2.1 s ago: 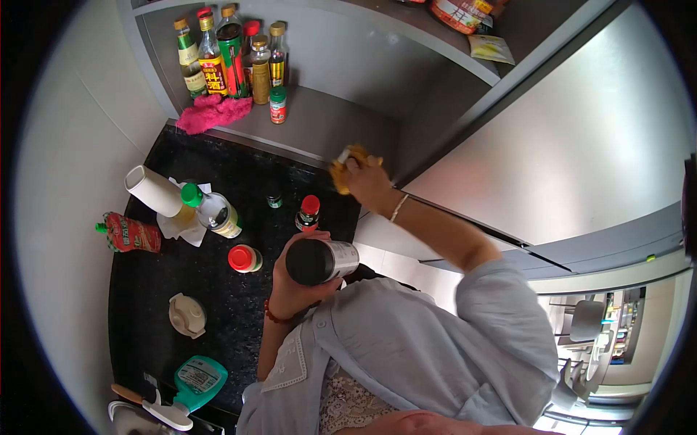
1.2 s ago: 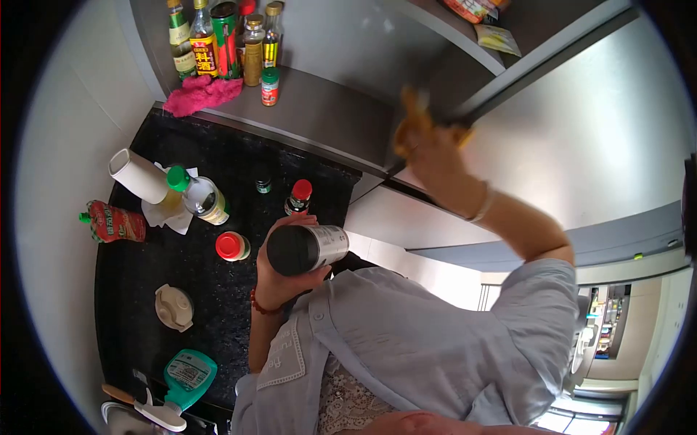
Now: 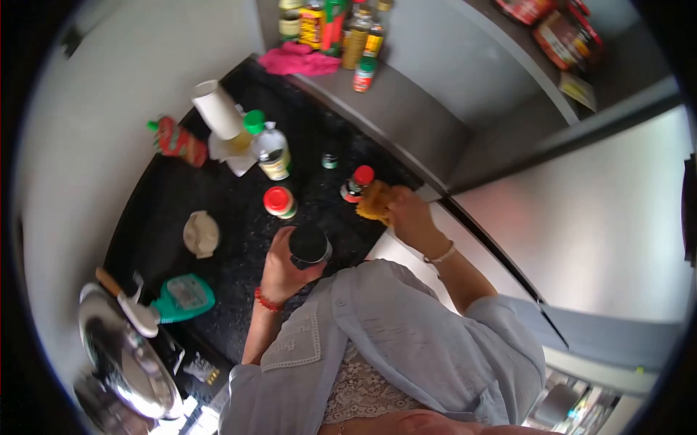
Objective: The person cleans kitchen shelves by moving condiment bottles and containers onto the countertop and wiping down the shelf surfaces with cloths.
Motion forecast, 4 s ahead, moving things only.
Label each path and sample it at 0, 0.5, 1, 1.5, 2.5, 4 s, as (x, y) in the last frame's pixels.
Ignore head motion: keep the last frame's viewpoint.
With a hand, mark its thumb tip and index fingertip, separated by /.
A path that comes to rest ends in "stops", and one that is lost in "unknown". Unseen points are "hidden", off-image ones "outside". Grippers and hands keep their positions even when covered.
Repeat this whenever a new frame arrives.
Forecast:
pink cloth: (297, 61) (297, 61) (290, 59) (403, 87) (444, 76) (427, 76)
jar with black lid: (309, 246) (257, 261) (255, 257) stops
left hand: (320, 266)/(305, 232) (272, 263)/(246, 257) (280, 262)/(231, 253) (279, 269)/(222, 247) (270, 273)/(226, 241) (269, 266)/(239, 242)
right hand: (393, 210)/(390, 205) (334, 145)/(343, 146) (286, 82)/(286, 61) (388, 99)/(397, 86) (433, 86)/(452, 75) (432, 96)/(419, 85)

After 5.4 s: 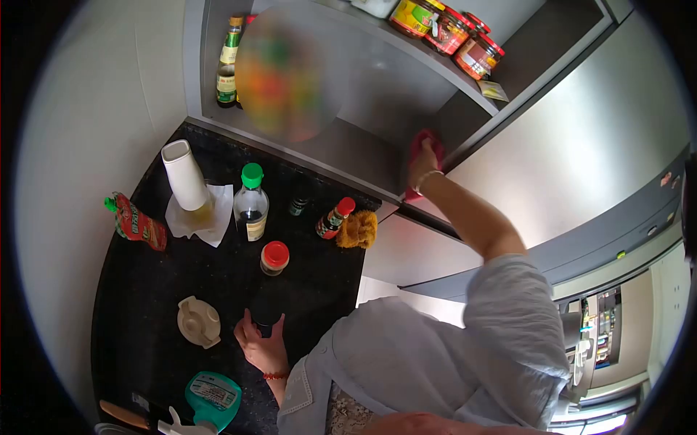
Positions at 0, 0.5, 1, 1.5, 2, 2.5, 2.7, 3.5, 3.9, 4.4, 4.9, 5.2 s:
pink cloth: (425, 148) (427, 115) (342, 119) (367, 150) (373, 150) (337, 150) (373, 177) (346, 157) (393, 142) (431, 92) (398, 188) (392, 193)
left hand: (278, 321)/(247, 312) (277, 318)/(250, 315) (277, 317)/(250, 314) (277, 319)/(253, 317) (277, 318)/(252, 315) (277, 316)/(254, 318) stops
right hand: (417, 161)/(425, 144) (409, 148)/(413, 140) (334, 133)/(339, 124) (354, 164)/(362, 152) (359, 163)/(359, 152) (339, 169)/(331, 156) (370, 200)/(364, 185) (353, 149)/(356, 139) (372, 148)/(382, 152) (410, 113)/(412, 108) (386, 207)/(387, 195) (394, 215)/(394, 206)

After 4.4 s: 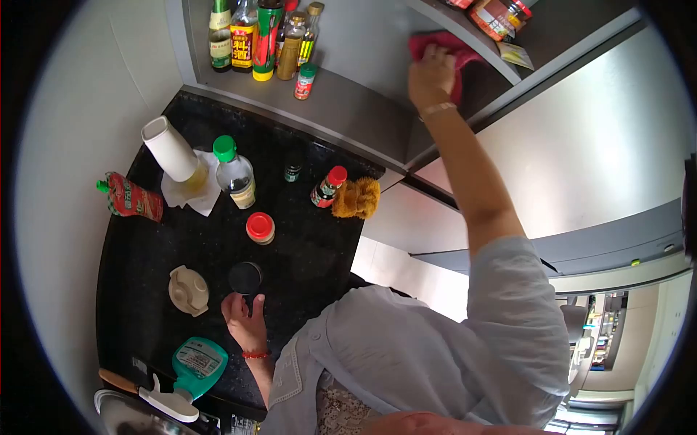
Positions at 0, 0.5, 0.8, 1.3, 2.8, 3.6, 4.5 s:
pink cloth: (444, 52) (404, 156) (397, 161) (442, 74) (439, 133) hidden outside
right hand: (419, 75)/(423, 69) (390, 176)/(392, 163) (398, 186)/(399, 176) (421, 103)/(429, 101) (433, 150)/(437, 141) (366, 15)/(377, 16) outside

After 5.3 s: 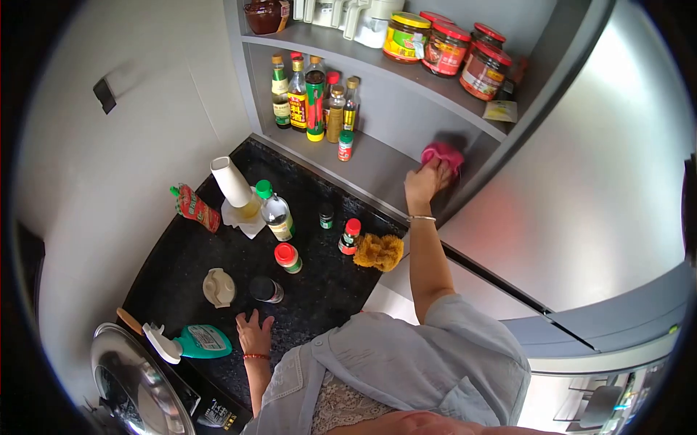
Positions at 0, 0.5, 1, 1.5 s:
pink cloth: (442, 158) (375, 154) (430, 167) (368, 189)
right hand: (422, 171)/(430, 163) (372, 173)/(368, 163) (419, 184)/(434, 173) (383, 212)/(372, 202)

